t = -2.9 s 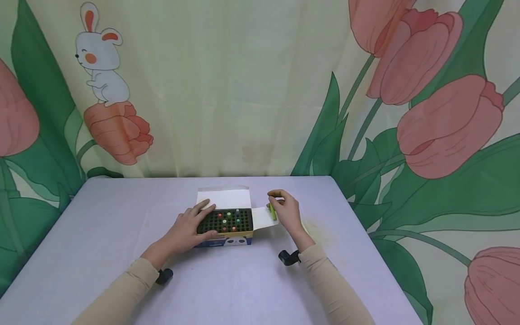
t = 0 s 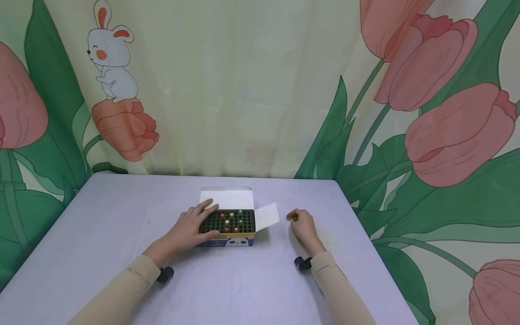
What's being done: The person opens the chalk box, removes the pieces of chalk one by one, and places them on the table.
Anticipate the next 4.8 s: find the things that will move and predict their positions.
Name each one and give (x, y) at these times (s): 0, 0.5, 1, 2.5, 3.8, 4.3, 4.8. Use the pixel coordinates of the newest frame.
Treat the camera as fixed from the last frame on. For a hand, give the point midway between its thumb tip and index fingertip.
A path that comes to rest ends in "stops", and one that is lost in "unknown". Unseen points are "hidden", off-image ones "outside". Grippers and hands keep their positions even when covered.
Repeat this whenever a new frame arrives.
right hand: (295, 222) (296, 221) (300, 205) (244, 227) (241, 223) stops

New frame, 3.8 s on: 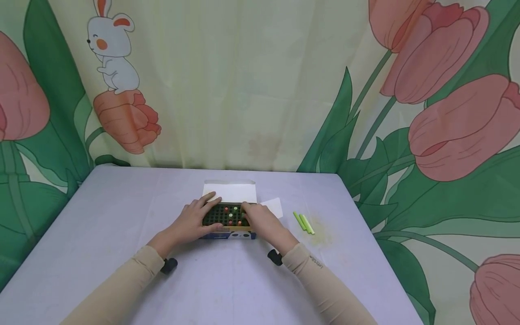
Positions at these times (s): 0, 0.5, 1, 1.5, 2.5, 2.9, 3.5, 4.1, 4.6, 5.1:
teal chalk stick: (243, 215) (243, 214) (243, 213) (243, 212) (243, 212) (246, 210) (254, 203) (273, 198) (283, 201) (289, 206)
right hand: (244, 216) (244, 215) (244, 214) (244, 212) (245, 207) (249, 202) (259, 191) (281, 185) (290, 189) (294, 196)

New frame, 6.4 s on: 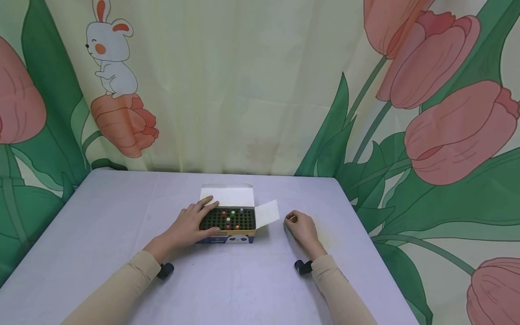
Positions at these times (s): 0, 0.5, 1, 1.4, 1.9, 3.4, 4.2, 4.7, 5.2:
right hand: (289, 221) (292, 221) (294, 221) (295, 222) (295, 222) (229, 216) stops

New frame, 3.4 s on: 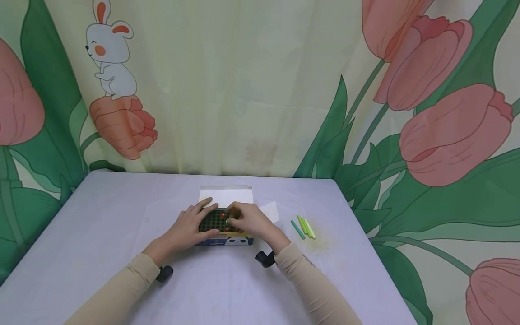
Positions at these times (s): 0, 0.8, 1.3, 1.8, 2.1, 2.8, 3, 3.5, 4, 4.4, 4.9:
pale yellow-green chalk stick: (227, 221) (227, 222) (228, 220) (228, 219) (229, 219) (231, 217) (232, 217) (234, 213) (239, 209) (244, 208) (256, 207)
right hand: (229, 217) (228, 221) (227, 219) (228, 217) (229, 216) (233, 213) (235, 212) (242, 206) (247, 201) (251, 198) (260, 194)

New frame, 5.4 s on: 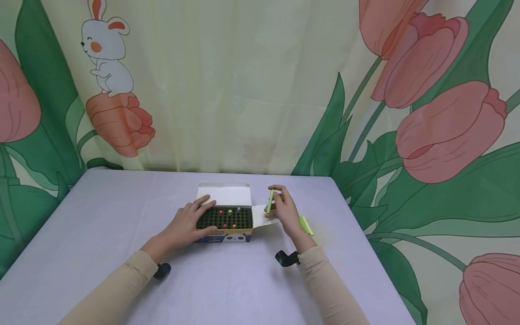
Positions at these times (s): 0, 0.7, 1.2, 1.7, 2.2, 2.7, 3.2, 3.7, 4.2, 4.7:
pale yellow-green chalk stick: (270, 202) (287, 215) (288, 224) (296, 221) hidden hidden hidden hidden (304, 223) (304, 223)
right hand: (274, 190) (287, 205) (288, 218) (297, 220) (302, 219) (305, 220) (302, 212) (290, 189) (259, 189) (241, 209)

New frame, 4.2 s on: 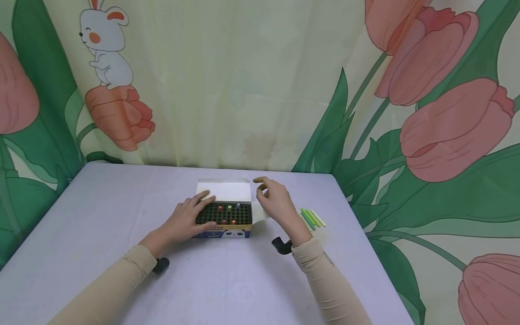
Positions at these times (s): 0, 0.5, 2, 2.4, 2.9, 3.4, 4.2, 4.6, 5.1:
light green chalk stick: (229, 207) (229, 207) (230, 206) (231, 205) (232, 205) (233, 203) (239, 194) (262, 190) (291, 198)
right hand: (258, 186) (240, 206) (231, 206) (232, 205) (234, 201) (237, 197) (248, 188) (268, 176) (293, 182)

